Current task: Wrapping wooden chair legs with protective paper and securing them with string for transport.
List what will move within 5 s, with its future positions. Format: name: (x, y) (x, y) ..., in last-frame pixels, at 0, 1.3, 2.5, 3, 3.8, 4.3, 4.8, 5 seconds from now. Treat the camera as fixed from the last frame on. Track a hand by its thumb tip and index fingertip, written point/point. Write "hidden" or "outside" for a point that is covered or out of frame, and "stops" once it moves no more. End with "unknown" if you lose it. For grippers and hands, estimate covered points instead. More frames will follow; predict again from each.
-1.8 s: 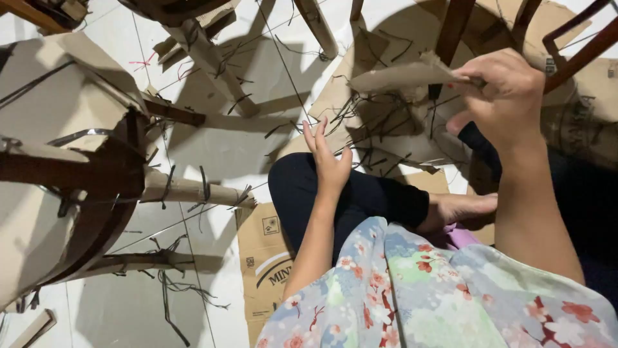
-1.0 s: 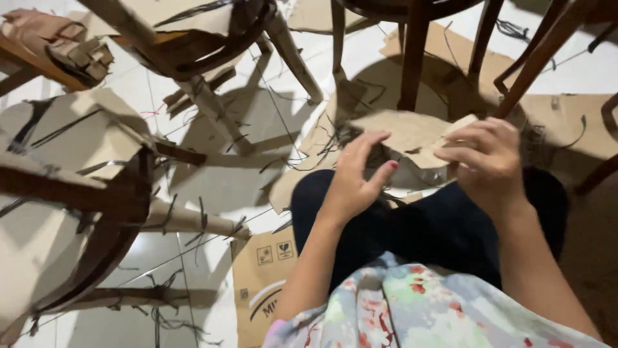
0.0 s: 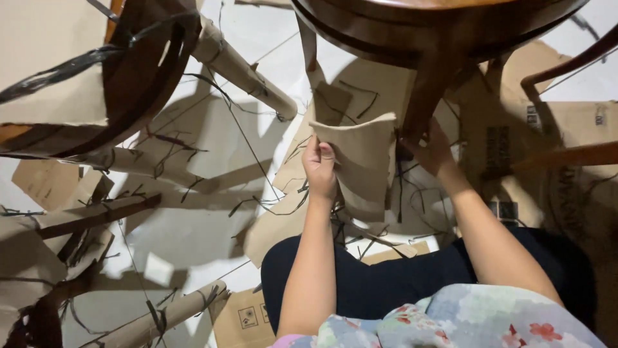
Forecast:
brown cardboard wrapping sheet: (361, 162) (385, 235) (439, 208) (429, 206) (407, 180) (405, 179) (404, 178) (399, 189)
black plastic string: hidden hidden hidden hidden (392, 219) (406, 222) (416, 186) (408, 184)
unwrapped round wooden chair: (435, 19) (441, 37) (414, 111) stops
left hand: (320, 147)/(331, 136) (374, 186)/(378, 176) (353, 189)/(341, 179) (390, 202)/(386, 183) (392, 180)/(386, 175) (393, 184)/(387, 186) (369, 183)/(376, 177) (359, 182)/(373, 180)
right hand: (397, 137)/(414, 116) (419, 180)/(426, 164) (445, 196)/(448, 187) (430, 190)/(435, 188) (404, 224)/(406, 224) (425, 234)/(430, 237) (440, 208)/(436, 206) (437, 203)/(436, 205)

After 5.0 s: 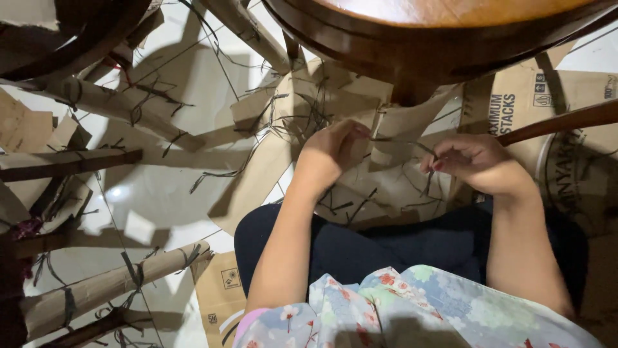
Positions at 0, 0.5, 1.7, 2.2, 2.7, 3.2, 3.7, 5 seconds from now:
brown cardboard wrapping sheet: (406, 128) (406, 128) (406, 128) (406, 128) (415, 109) (408, 112) (410, 110) (398, 109)
black plastic string: (406, 142) (410, 162) (397, 128) (403, 128) (399, 144) (532, 124) (409, 128) (371, 121)
left hand: (354, 137)/(369, 136) (389, 166)/(401, 158) (373, 108)/(365, 105) (379, 106)/(378, 108) (415, 133)/(388, 121) (416, 127)/(387, 119) (409, 123)/(381, 123) (375, 113)/(377, 103)
right hand: (434, 164)/(433, 167) (427, 173)/(423, 174) (411, 133)/(411, 125) (422, 125)/(435, 106) (423, 121)/(431, 100) (594, 156)/(570, 141) (409, 122)/(434, 96) (390, 125)/(415, 89)

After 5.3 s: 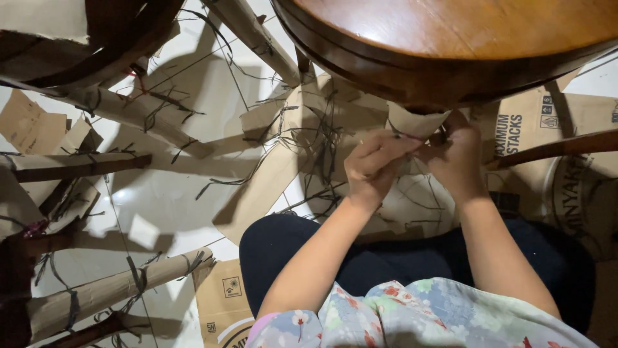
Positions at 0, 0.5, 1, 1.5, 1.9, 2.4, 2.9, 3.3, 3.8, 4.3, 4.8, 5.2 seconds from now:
black plastic string: (404, 136) (435, 142) (440, 137) (442, 138) (433, 143) (431, 139) (435, 147) (435, 150) (417, 160) (420, 159) (436, 149) (423, 156)
left hand: (415, 146)/(419, 142) (413, 145)/(412, 148) (427, 143)/(425, 136) (423, 148)/(429, 141) (421, 144)/(429, 139) (415, 146)/(420, 139) (419, 155)/(426, 149) (421, 166)/(430, 168) (405, 172)/(408, 155) (424, 169)/(414, 162) (414, 161)/(411, 154) (407, 158)/(409, 151)
right hand: (399, 132)/(420, 105) (461, 147)/(455, 150) (439, 145)/(432, 148) (436, 147)/(428, 151) (434, 143)/(441, 131) (438, 137)/(439, 139) (462, 146)/(445, 151) (431, 168)/(420, 175) (438, 167)/(421, 164) (431, 152)/(431, 150) (418, 154)/(423, 154) (422, 155)/(426, 154)

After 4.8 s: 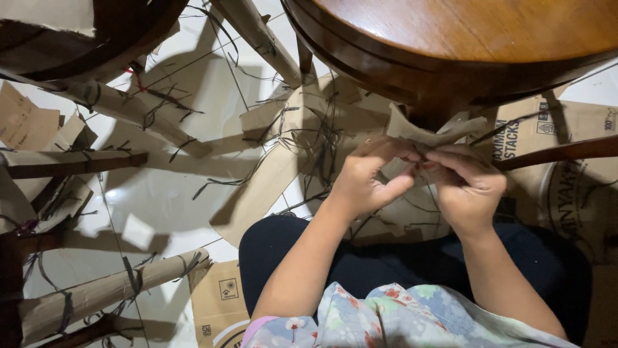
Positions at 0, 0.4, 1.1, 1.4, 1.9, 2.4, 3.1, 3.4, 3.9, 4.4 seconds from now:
brown cardboard wrapping sheet: (425, 136) (425, 136) (425, 136) (425, 136) (425, 136) (420, 145) (423, 165) (429, 156) (427, 153) (424, 153)
black plastic string: (439, 153) (426, 160) (428, 161) (425, 158) (430, 154) (423, 159) (435, 168) (442, 166) (432, 162) (431, 163)
left hand: (419, 164)/(416, 157) (411, 161)/(414, 155) (427, 164)/(424, 155) (425, 157)/(413, 152) (415, 162)/(407, 156) (404, 161)/(414, 154) (417, 178)/(425, 160) (417, 174)/(422, 151) (416, 165)/(416, 160) (415, 169)/(411, 162)
right hand: (420, 158)/(425, 158) (424, 159)/(428, 158) (420, 161)/(429, 162) (415, 165)/(425, 155) (448, 149)/(442, 148) (412, 211)/(408, 207) (390, 223)/(385, 225) (392, 230)/(383, 237) (388, 227)/(381, 227) (413, 216)/(412, 203)

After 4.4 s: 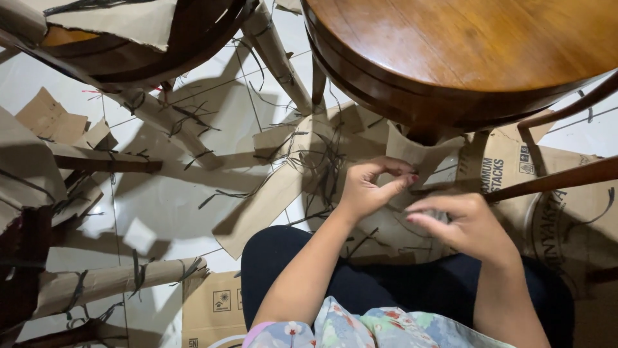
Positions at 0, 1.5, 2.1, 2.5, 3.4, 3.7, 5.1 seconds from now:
black plastic string: (427, 175) (406, 196) (426, 187) (412, 167) (423, 187) (424, 174) (426, 163)
left hand: (413, 179)/(409, 173) (412, 165)/(414, 163) (414, 192)/(422, 187) (412, 174)/(416, 171) (414, 184)/(414, 181) (406, 170)/(409, 170) (379, 163)/(389, 167)
right hand: (410, 223)/(409, 212) (409, 193)/(420, 185) (443, 180)/(442, 177) (415, 201)/(417, 193) (430, 183)/(430, 183) (435, 182)/(433, 181) (470, 172)/(470, 169)

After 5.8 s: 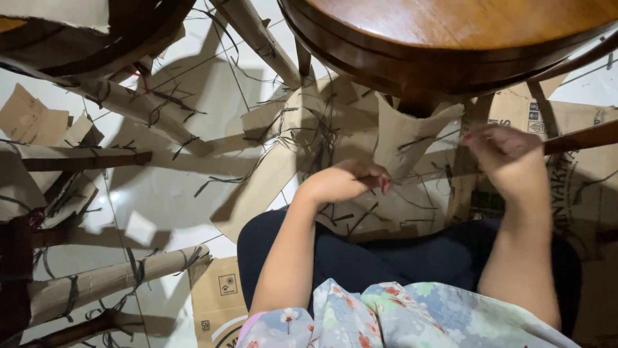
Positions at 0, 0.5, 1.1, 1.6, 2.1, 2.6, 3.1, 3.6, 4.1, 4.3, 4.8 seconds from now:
brown cardboard wrapping sheet: (408, 135) (408, 135) (408, 135) (416, 139) (413, 131) (408, 124) (411, 122) (407, 123) (411, 124) (404, 124) (394, 129)
black plastic string: (425, 140) (437, 164) (422, 164) (435, 151) (418, 161) (410, 157) (446, 132) (454, 127) (430, 137) (421, 138) (395, 135)
left hand: (382, 179)/(385, 194) (366, 174)/(375, 166) (393, 163)/(403, 162) (397, 163)/(398, 175) (412, 172)/(416, 175) (412, 169)/(414, 172) (404, 154)/(406, 149) (407, 154)/(405, 149) (405, 154)/(404, 150) (401, 136)/(404, 145) (391, 127)/(381, 135)
right hand: (471, 139)/(464, 140) (461, 179)/(459, 182) (442, 177)/(437, 184) (450, 209)/(453, 173) (425, 163)/(420, 169) (413, 159)/(413, 153) (500, 121)/(504, 120) (526, 120)/(523, 121) (461, 128)/(459, 132) (435, 136)/(428, 122) (399, 130)/(417, 109)

